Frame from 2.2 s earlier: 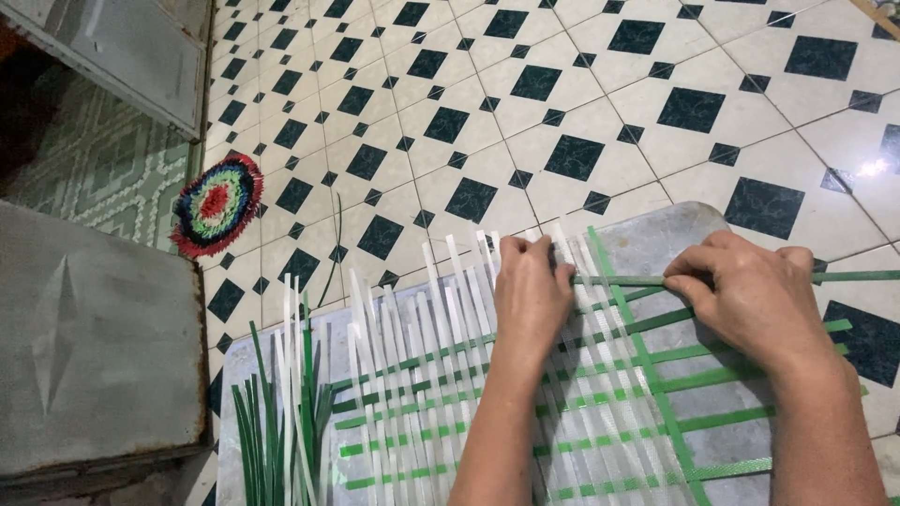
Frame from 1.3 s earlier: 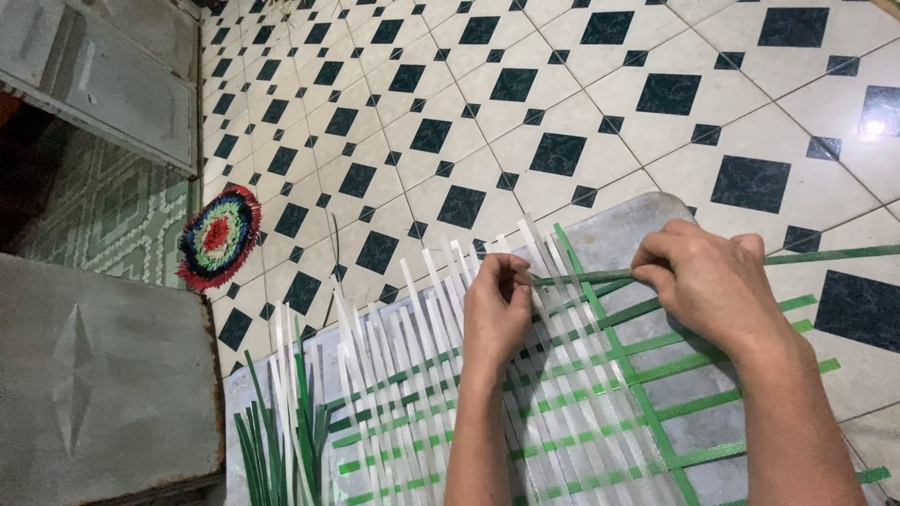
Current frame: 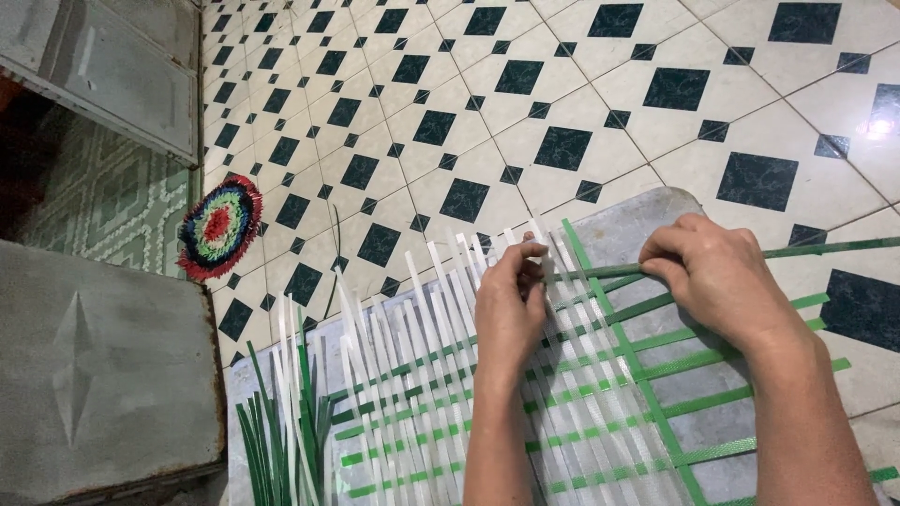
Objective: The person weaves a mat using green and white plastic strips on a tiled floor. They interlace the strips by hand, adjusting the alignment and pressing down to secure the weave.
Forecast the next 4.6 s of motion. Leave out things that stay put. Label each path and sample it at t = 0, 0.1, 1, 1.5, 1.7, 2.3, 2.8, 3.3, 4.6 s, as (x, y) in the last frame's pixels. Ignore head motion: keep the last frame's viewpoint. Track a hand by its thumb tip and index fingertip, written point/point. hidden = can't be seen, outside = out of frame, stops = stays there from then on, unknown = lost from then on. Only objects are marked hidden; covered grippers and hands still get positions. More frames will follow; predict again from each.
long dark green plastic strip: (627, 268) (623, 269) (646, 269) (636, 269) (638, 268) (635, 264) (627, 262) (691, 231) (646, 255)
left hand: (538, 286)/(543, 252) (539, 289)/(539, 257) (504, 274)/(501, 249) (493, 251)/(485, 250) (480, 265)/(485, 264) (508, 293)/(520, 285) (504, 287)/(529, 278) (504, 301)/(504, 275) (493, 265)/(481, 236)
right hand: (644, 261)/(642, 263) (638, 262)/(636, 259) (659, 247)/(681, 256) (658, 249)/(679, 261) (659, 249)/(682, 263) (655, 246)/(676, 258) (647, 245)/(669, 252) (568, 280)/(558, 271) (523, 299)/(522, 299)

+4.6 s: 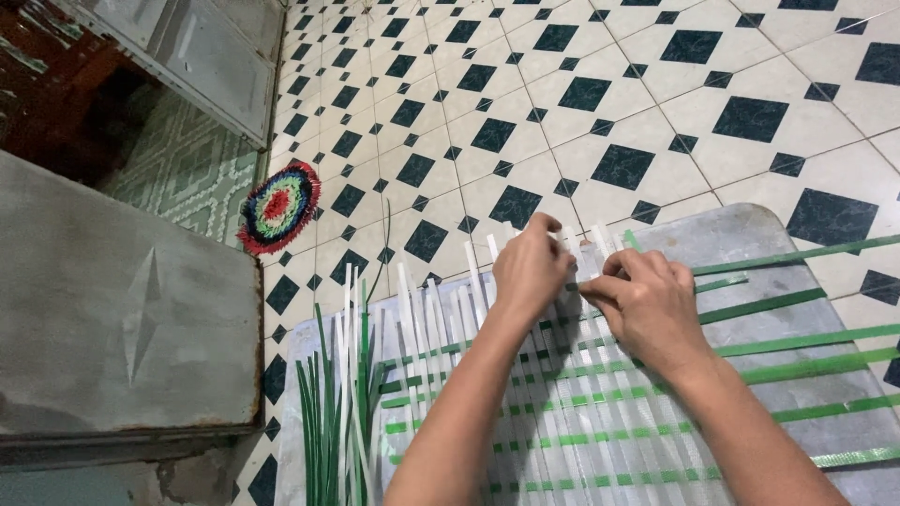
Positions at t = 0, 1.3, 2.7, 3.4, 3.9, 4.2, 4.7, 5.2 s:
long dark green plastic strip: (724, 266) (661, 277) (654, 274) (652, 275) (654, 278) (653, 278) (649, 277) (645, 276)
left hand: (564, 259)/(554, 230) (552, 287)/(564, 280) (547, 268)/(544, 263) (535, 270)/(539, 267) (533, 278)/(536, 282) (546, 268)/(543, 278) (522, 276)/(525, 236) (523, 259)/(530, 225)
right hand: (588, 297)/(586, 297) (677, 245)/(693, 238) (666, 266)/(693, 271) (665, 265)/(696, 275) (668, 270)/(694, 280) (667, 269)/(692, 278) (662, 274)/(683, 279) (662, 274)/(681, 280)

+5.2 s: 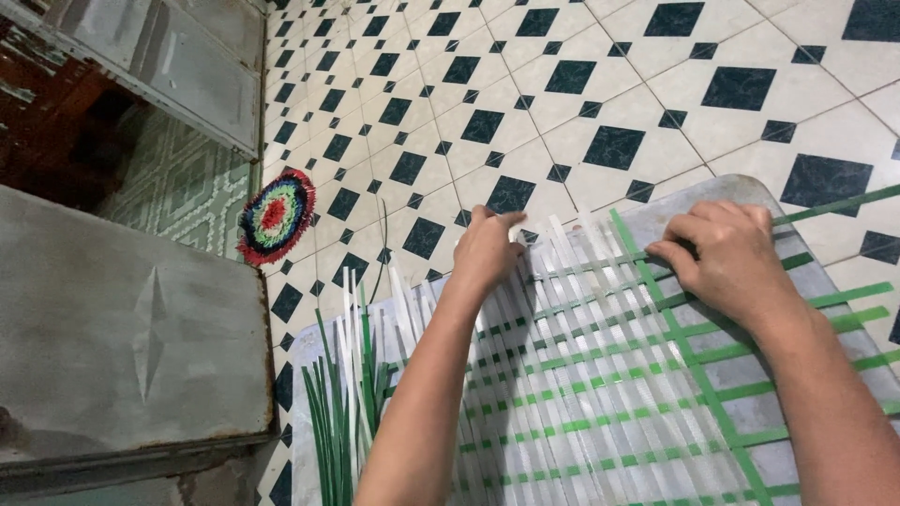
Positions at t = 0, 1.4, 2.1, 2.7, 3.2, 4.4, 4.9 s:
left hand: (516, 248)/(521, 214) (515, 293)/(529, 279) (511, 303)/(507, 251) (488, 259)/(486, 243) (497, 273)/(488, 266) (478, 308)/(490, 305) (474, 270)/(472, 260)
right hand: (655, 252)/(674, 256) (654, 251)/(658, 245) (669, 227)/(697, 244) (657, 243)/(677, 248) (658, 247)/(677, 251) (658, 239)/(676, 244) (653, 239)/(670, 239)

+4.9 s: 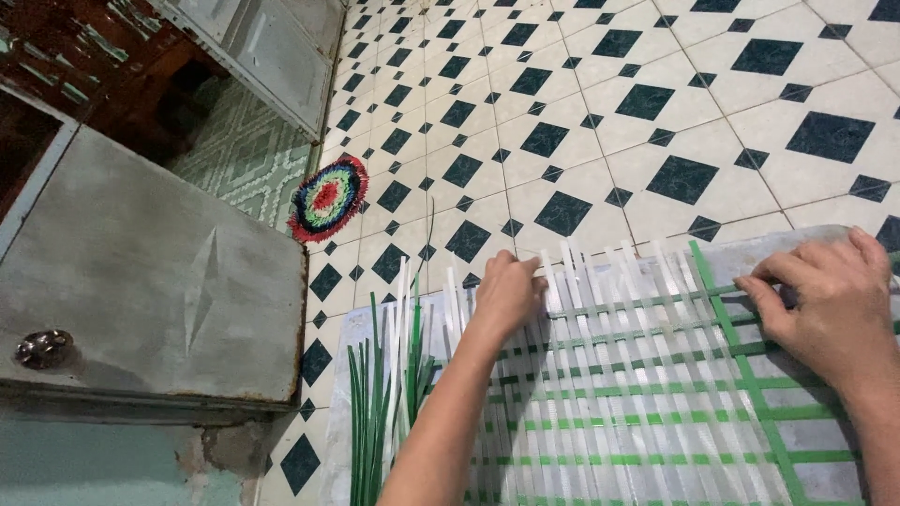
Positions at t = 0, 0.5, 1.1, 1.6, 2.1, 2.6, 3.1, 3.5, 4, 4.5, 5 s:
left hand: (542, 279)/(540, 269) (536, 290)/(542, 283) (540, 296)/(544, 284) (548, 305)/(538, 285) (533, 296)/(531, 287) (549, 287)/(551, 277) (540, 309)/(559, 298) (538, 314)/(553, 297) (538, 316)/(548, 302) (530, 294)/(536, 291) (527, 300)/(524, 301)
right hand: (745, 278)/(765, 281) (744, 280)/(763, 283) (746, 280)/(766, 283) (742, 282)/(764, 286) (745, 290)/(764, 295) (746, 288)/(766, 295) (747, 295)/(771, 298) (749, 296)/(781, 303) (742, 294)/(753, 289) (730, 295)/(750, 294) (728, 295)/(751, 295)

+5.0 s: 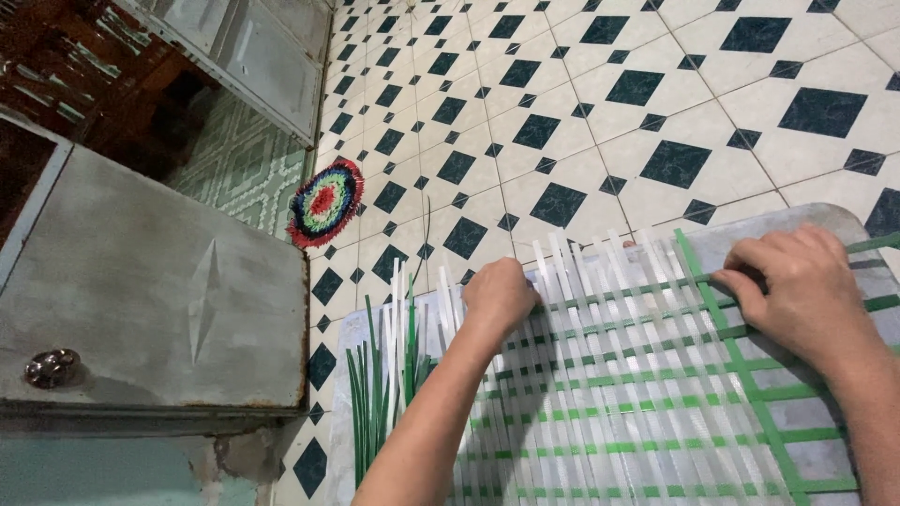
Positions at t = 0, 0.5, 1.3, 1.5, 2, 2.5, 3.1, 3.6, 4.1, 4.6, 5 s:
long dark green plastic strip: (696, 278) (697, 281) (703, 279) (700, 281) (694, 286) (687, 287) (681, 282) stops
left hand: (520, 295)/(517, 296) (529, 301)/(524, 289) (513, 303)/(535, 286) (521, 303)/(533, 293) (517, 311)/(510, 287) (512, 284)/(507, 278) (508, 286)/(508, 280) (500, 289)/(501, 292) (501, 297)/(508, 289) (510, 327)/(508, 291) (515, 334)/(514, 312)
right hand: (718, 279)/(740, 278) (719, 280)/(735, 278) (729, 279)/(734, 276) (730, 286)/(722, 274) (723, 289)/(716, 279) (722, 278)/(740, 270) (729, 273)/(733, 267) (720, 274)/(731, 271) stops

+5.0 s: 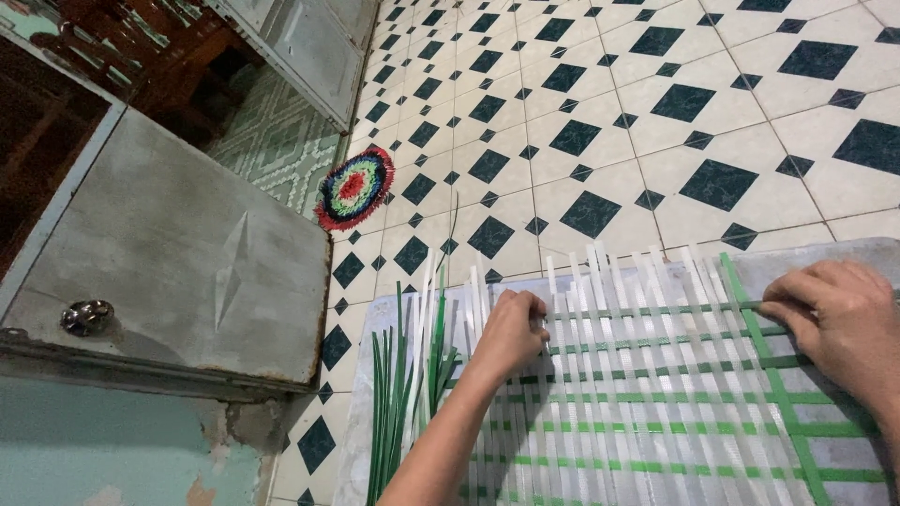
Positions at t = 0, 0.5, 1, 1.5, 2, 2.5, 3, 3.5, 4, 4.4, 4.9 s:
long dark green plastic strip: (717, 306) (714, 306) (701, 308) (699, 306) (695, 305) (690, 307) (686, 308) (680, 309) (683, 306) (676, 307) (665, 314)
left hand: (544, 337)/(545, 314) (525, 329)/(536, 328) (528, 300)/(531, 300) (523, 302)/(530, 298) (530, 302)/(530, 287) (513, 308)/(515, 295) (509, 310)/(517, 304) (515, 314)/(519, 299) (529, 319)/(534, 318) (520, 323)/(526, 324) (493, 331)/(513, 339)
right hand: (762, 305)/(773, 303) (762, 304)/(767, 295) (752, 303)/(762, 300) (768, 301)/(768, 296) (766, 301)/(769, 298) (757, 302)/(762, 298) (752, 303)/(758, 298) (756, 304)/(752, 294) (770, 295)/(784, 301) (762, 294)/(777, 301) (748, 305)/(763, 314)

